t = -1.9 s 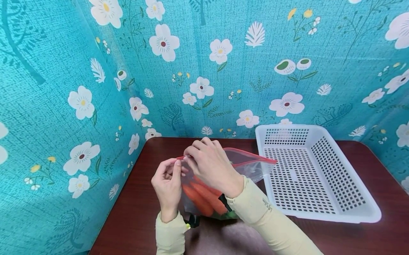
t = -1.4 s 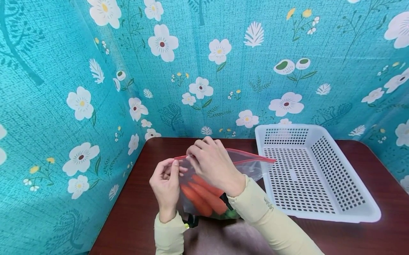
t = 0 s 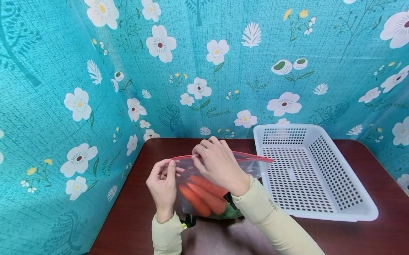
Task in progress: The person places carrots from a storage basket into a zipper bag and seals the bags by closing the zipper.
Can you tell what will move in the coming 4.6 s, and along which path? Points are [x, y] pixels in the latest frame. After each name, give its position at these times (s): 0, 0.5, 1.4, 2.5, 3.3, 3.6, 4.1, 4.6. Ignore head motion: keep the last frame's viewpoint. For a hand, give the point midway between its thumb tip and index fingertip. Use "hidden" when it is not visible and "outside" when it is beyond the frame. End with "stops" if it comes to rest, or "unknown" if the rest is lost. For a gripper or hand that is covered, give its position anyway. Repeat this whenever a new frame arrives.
right hand: [198, 157] [201, 157] [204, 156] [209, 155] [214, 155] [216, 155] [218, 155] [222, 153]

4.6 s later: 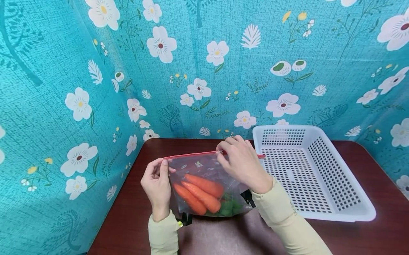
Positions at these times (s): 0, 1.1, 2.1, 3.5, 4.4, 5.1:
right hand: [221, 153] [231, 153] [237, 152] [246, 152] [252, 151] [255, 151]

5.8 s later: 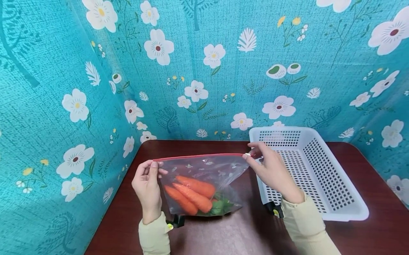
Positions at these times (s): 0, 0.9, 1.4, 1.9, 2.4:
clear zipper bag of carrots: [201, 184] [198, 185] [206, 182] [212, 178] [215, 179]
left hand: [160, 162] [154, 163] [165, 159] [186, 176] [190, 178]
right hand: [249, 152] [219, 183] [227, 180] [235, 180] [244, 185]

